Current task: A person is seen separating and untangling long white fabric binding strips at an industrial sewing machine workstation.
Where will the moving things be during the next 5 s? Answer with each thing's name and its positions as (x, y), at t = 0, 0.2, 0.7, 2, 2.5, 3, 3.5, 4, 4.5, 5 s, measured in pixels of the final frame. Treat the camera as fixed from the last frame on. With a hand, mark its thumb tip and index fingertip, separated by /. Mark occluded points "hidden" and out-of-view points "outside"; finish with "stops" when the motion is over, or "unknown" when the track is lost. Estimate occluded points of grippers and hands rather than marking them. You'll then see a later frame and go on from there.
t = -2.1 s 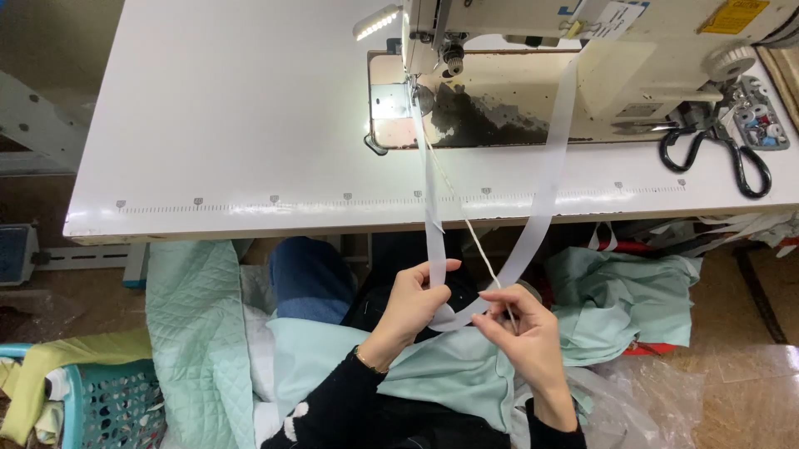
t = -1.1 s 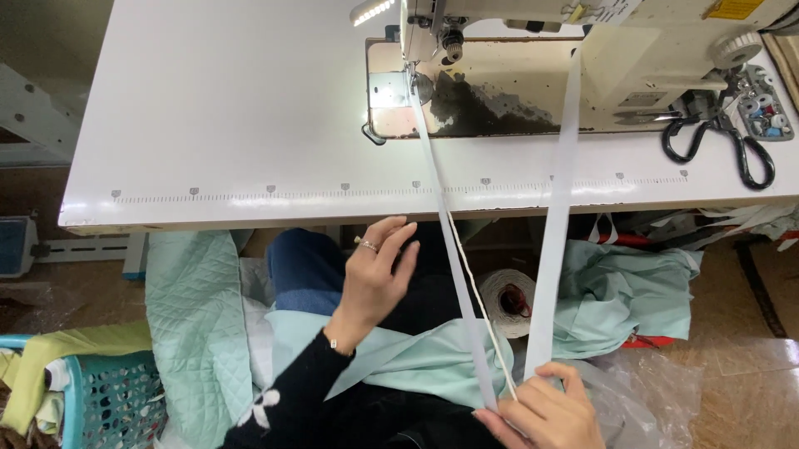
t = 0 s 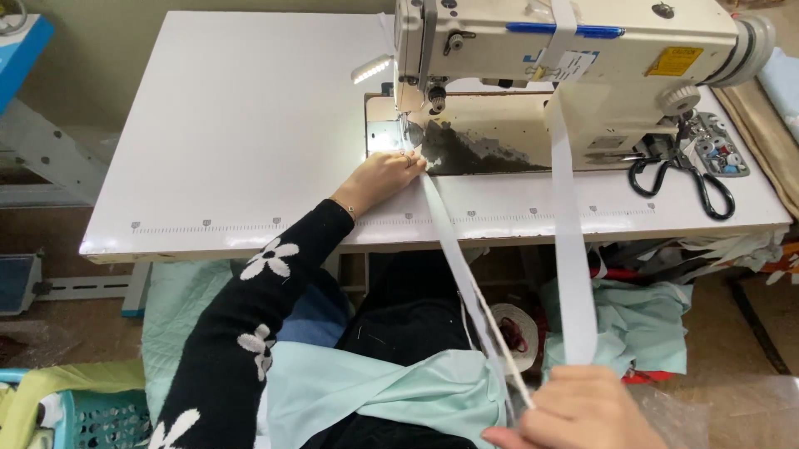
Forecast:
long white fabric strip: (467, 287) (443, 282) (447, 280) (440, 292) (468, 296) (491, 302) (443, 295) (459, 289) (538, 266) (442, 281)
thin white cord: (498, 337) (468, 346) (477, 344) (460, 346) (499, 328) (527, 329) (462, 338) (494, 326) (480, 327) (466, 328)
left hand: (402, 164)/(421, 157) (407, 182)/(424, 175) (402, 178)/(426, 170) (410, 204)/(436, 200) (412, 191)/(433, 184) (395, 173)/(425, 164) (417, 215)/(435, 206) (399, 188)/(426, 178) (413, 200)/(433, 192) (398, 193)/(431, 183)
right hand: (480, 431)/(551, 439) (446, 426)/(511, 443) (504, 417)/(522, 448) (433, 412)/(477, 429) (481, 394)/(525, 421) (536, 422)/(576, 422) (429, 409)/(480, 427) (479, 392)/(506, 414) (622, 327)/(599, 326) (445, 407)/(485, 405)

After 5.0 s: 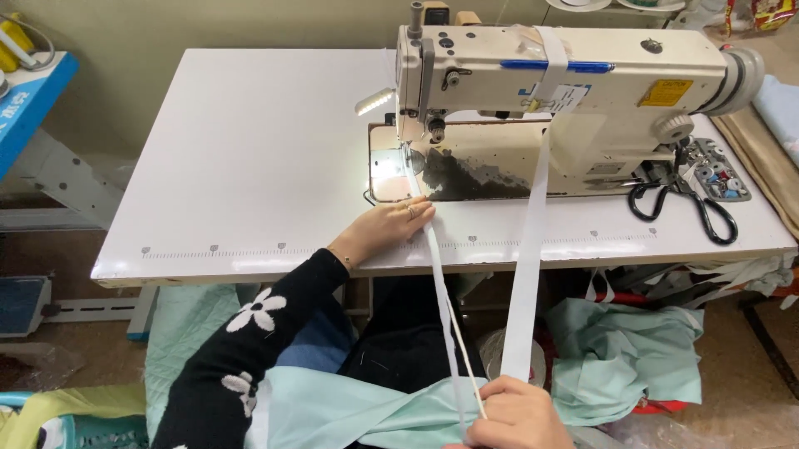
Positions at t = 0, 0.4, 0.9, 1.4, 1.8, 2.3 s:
long white fabric strip: (443, 309) (452, 328) (455, 330) (446, 327) (471, 323) (439, 322)
thin white cord: (466, 359) (478, 377) (481, 375) (465, 385) (504, 358) (456, 368)
left hand: (401, 221)/(433, 212) (420, 240)/(439, 232) (420, 244)/(441, 239) (423, 244)/(438, 236) (412, 228)/(434, 222) (409, 235)/(435, 229)
right hand: (445, 442)/(486, 440) (494, 438)/outside outside (476, 444)/outside outside (467, 425)/outside

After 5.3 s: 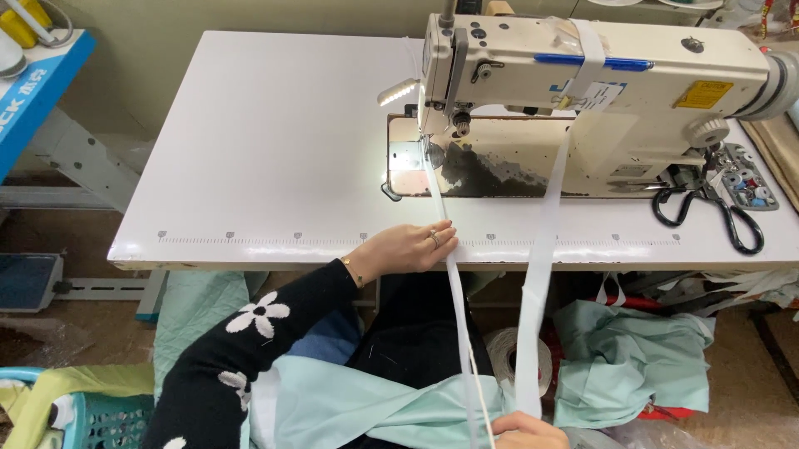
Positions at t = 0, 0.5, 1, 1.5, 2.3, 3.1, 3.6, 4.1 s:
long white fabric strip: (461, 324) (512, 291) (466, 311) (507, 251) (491, 325) (487, 326) (460, 315) (472, 311)
thin white cord: (478, 384) (538, 304) (481, 335) (499, 347) (532, 370) (524, 375) (475, 381) (502, 366)
left hand: (438, 242)/(455, 238) (425, 197)/(452, 190) (435, 230)/(454, 227) (428, 190)/(451, 182) (428, 212)/(453, 206) (435, 220)/(455, 214) (432, 226)/(457, 221) (421, 199)/(452, 190)
right hand: (500, 427)/outside (545, 392)/(565, 406) (457, 377)/(495, 388) (540, 292)/(559, 312) (504, 442)/outside (561, 435)/outside (501, 426)/outside (475, 419)/(514, 436)

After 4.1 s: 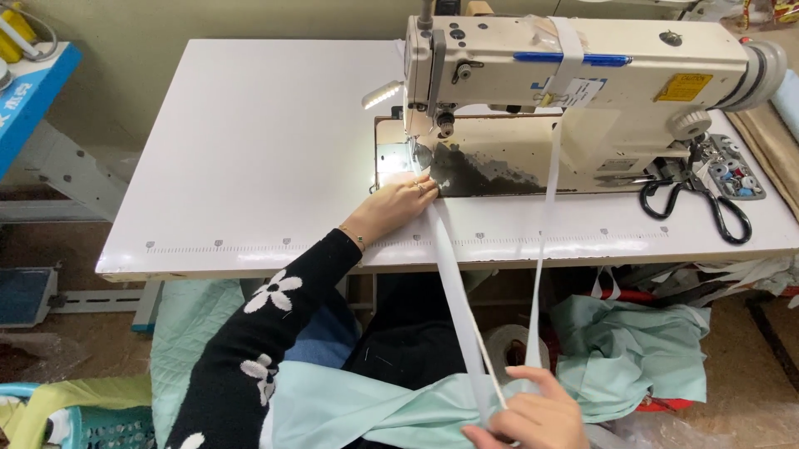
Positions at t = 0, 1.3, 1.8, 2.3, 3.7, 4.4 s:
long white fabric strip: (461, 312) (474, 314) (458, 320) (479, 336) (451, 328) (453, 329)
thin white cord: (489, 365) (506, 351) (475, 380) (514, 391) hidden (473, 400)
left hand: (408, 201)/(439, 191) (422, 218)/(446, 212) (438, 239)/(456, 232) (439, 243)/(451, 233) (436, 248)/(454, 241) (427, 238)/(445, 231)
right hand: (462, 420)/(502, 436) (489, 428)/(532, 442) (514, 447)/outside (542, 447)/outside unknown

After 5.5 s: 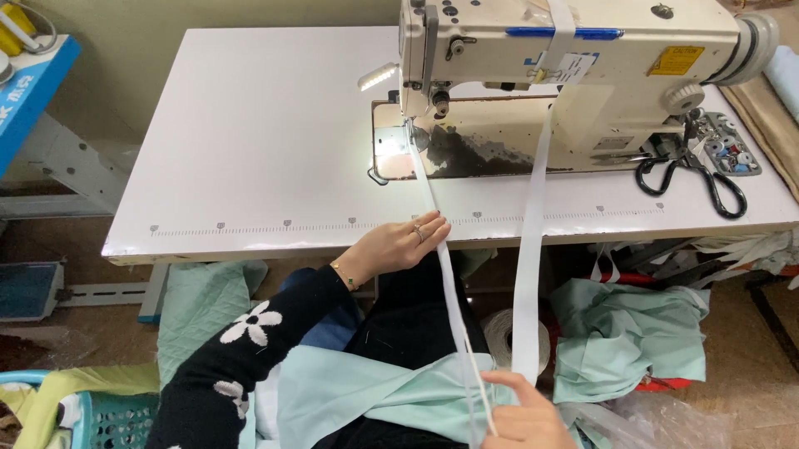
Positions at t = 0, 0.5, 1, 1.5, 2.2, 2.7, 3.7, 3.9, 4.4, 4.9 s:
long white fabric strip: (453, 312) (453, 315) (453, 323) (537, 262) (442, 299) (454, 314) (445, 301) (460, 319) (484, 303) (460, 292)
thin white cord: (478, 377) (475, 379) (479, 384) (467, 375) (453, 364) (476, 381) (458, 380) (486, 373) (523, 352) (489, 347)
left hand: (427, 233)/(446, 227) (428, 230)/(446, 222) (423, 222)/(440, 216) (419, 207)/(435, 199) (424, 224)/(443, 218) (424, 224)/(446, 217) (427, 217)/(444, 207) (421, 210)/(440, 204) (405, 181)/(437, 169) (419, 210)/(445, 202)
right hand: (470, 429)/outside (463, 444)/outside outside (617, 324)/(621, 349) (432, 438)/(482, 439) (487, 441)/outside (478, 435)/outside (459, 447)/outside (505, 420)/(537, 446) (469, 416)/(506, 432)

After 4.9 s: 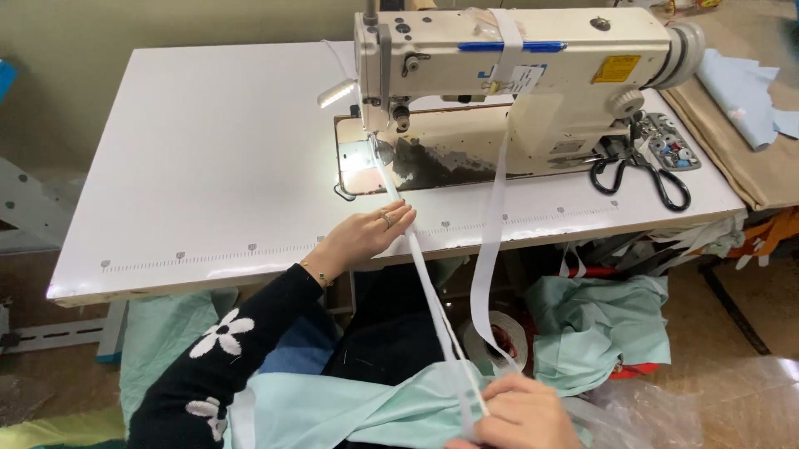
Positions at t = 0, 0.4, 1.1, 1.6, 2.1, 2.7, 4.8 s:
long white fabric strip: (433, 306) (497, 256) (425, 288) (421, 304) (423, 310) (428, 309) (433, 303)
thin white cord: (464, 360) (542, 343) (449, 344) (442, 363) (444, 370) (448, 370) (460, 352)
right hand: (449, 434)/(487, 445) (538, 290)/(543, 311) (447, 407)/(488, 423) (467, 420)/outside (460, 435)/outside (471, 417)/(480, 448) (494, 402)/(477, 395)

